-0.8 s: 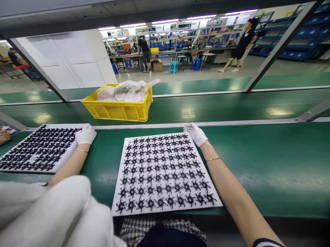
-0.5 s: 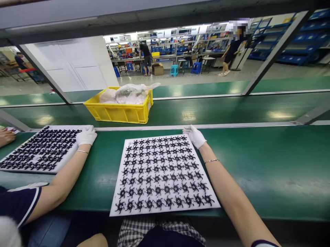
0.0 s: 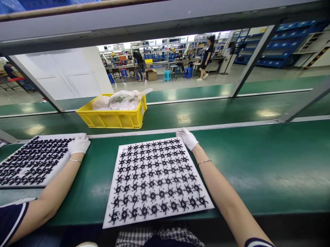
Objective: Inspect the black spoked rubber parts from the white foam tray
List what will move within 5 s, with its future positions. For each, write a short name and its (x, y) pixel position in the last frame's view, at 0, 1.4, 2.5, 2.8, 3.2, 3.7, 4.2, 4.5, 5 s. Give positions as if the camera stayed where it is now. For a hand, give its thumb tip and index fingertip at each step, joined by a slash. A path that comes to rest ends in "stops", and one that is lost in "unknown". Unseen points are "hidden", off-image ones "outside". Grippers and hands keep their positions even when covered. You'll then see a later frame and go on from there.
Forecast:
black spoked rubber part: (123, 155) (123, 155) (123, 155) (123, 155) (123, 155) (123, 155) (123, 155) (124, 153) (125, 140)
left hand: (96, 135)/(100, 139) (142, 155)/(147, 153) (142, 153)/(148, 154) (144, 155)/(150, 156) (141, 155)/(147, 157) (124, 147)/(129, 145) (120, 154)/(122, 152) (122, 153)/(123, 152) (119, 140)/(119, 138)
right hand: (181, 127)/(178, 129) (169, 141)/(168, 142) (176, 138)/(177, 140) (175, 139)/(177, 140) (177, 139)/(177, 141) (165, 136)/(166, 140) (151, 142)/(159, 146) (150, 142)/(156, 147) (135, 142)/(134, 140)

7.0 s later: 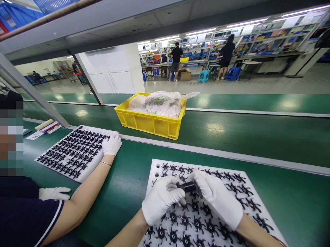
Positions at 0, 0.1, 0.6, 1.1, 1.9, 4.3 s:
black spoked rubber part: (187, 187) (185, 184) (185, 187) (183, 186) (181, 193) (187, 189)
left hand: (187, 189)/(184, 186) (186, 190)/(181, 181) (188, 206)/(176, 169) (181, 190)/(178, 176) (188, 209)/(171, 169) (193, 207)/(183, 171)
right hand: (195, 173)/(195, 188) (192, 174)/(198, 189) (186, 187)/(184, 185) (184, 189)/(184, 184) (179, 200)/(170, 181) (190, 193)/(184, 186)

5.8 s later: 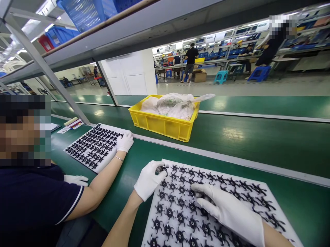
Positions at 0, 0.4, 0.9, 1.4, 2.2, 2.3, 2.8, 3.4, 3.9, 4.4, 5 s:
black spoked rubber part: (162, 169) (165, 172) stops
left hand: (165, 172)/(166, 165) (164, 175)/(169, 166) (158, 171)/(167, 169) (160, 173)/(169, 171) (158, 173)/(168, 173) (159, 173)/(168, 173) (161, 175)/(169, 175) (171, 175)/(168, 176) (175, 179)/(169, 173) (177, 179)/(169, 174) (174, 172)/(167, 174)

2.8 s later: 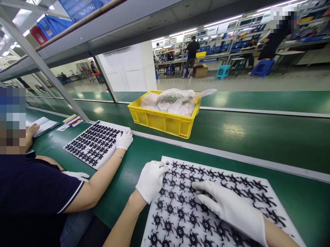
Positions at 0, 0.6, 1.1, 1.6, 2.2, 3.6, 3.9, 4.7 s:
black spoked rubber part: (174, 174) (174, 174) (175, 174) (173, 172) hidden (205, 183) (205, 184) (207, 190)
left hand: (161, 172)/(169, 172) (172, 172)/(168, 172) (175, 176)/(170, 170) (177, 176)/(169, 171) (175, 168)/(168, 171) (202, 176)/(200, 178) (196, 172)/(205, 188) (201, 187)/(203, 197)

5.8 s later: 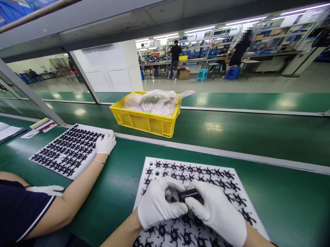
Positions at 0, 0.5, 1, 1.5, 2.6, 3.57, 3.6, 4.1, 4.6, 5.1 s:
black spoked rubber part: (186, 196) (186, 199) (189, 203) (184, 192) (179, 196) (176, 194) (176, 194) (176, 194) (177, 195) (184, 198)
left hand: (189, 207)/(184, 189) (190, 212)/(184, 192) (190, 213)/(186, 197) (182, 198)/(178, 183) (179, 184)/(178, 190) (174, 199)/(180, 191) (174, 199)/(180, 191) (175, 199)/(180, 191) (175, 197)/(179, 192) (179, 195)/(179, 194)
right hand: (185, 194)/(190, 199) (193, 188)/(197, 204) (198, 186)/(199, 204) (187, 196)/(182, 183) (183, 202)/(173, 182) (188, 198)/(173, 180) (188, 197)/(172, 180) (187, 196)/(172, 179) (187, 197)/(172, 180) (188, 203)/(178, 186)

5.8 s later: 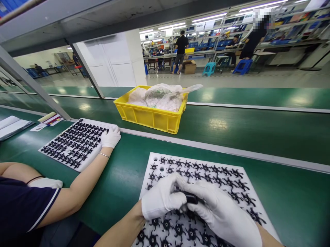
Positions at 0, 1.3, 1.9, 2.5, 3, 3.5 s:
black spoked rubber part: (189, 198) (187, 196) (183, 194) (183, 193) (182, 193) (186, 196)
left hand: (185, 197)/(187, 191) (185, 199)/(191, 194) (184, 202)/(186, 193) (185, 201)/(188, 192) (185, 198)/(188, 191) (180, 184)/(188, 194)

